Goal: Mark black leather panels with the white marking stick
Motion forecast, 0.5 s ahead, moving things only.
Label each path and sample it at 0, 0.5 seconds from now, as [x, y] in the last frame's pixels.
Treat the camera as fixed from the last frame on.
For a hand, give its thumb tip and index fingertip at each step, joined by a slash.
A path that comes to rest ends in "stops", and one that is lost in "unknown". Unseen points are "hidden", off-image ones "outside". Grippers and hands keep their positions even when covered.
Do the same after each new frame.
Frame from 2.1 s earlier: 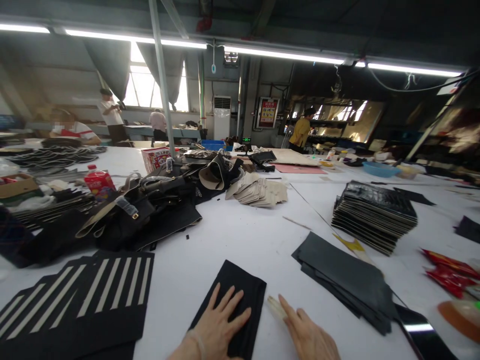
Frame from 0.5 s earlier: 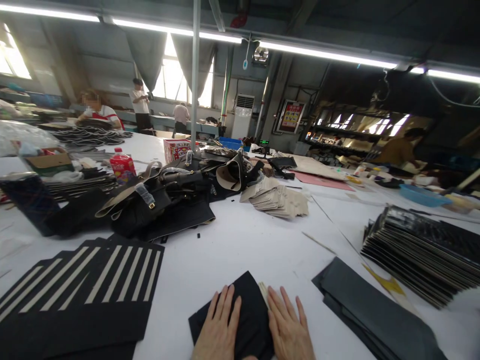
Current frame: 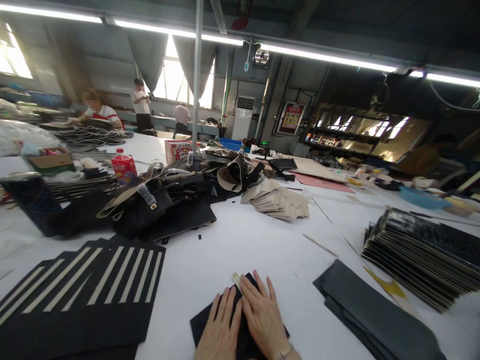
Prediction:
left hand: [247, 345]/[244, 300] outside/[244, 301]

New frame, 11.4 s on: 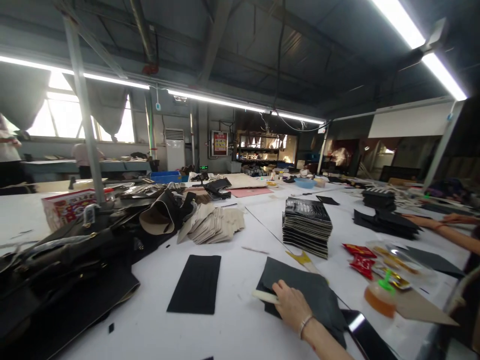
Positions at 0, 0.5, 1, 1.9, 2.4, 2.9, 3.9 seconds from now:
white marking stick: [265, 297] [283, 260] [276, 238] outside outside outside outside
plain black leather panel: [301, 292] [295, 294] [274, 275] outside outside outside outside
right hand: [280, 298]/[274, 296] [285, 268]/[288, 279] [281, 249]/[281, 239] outside outside outside outside

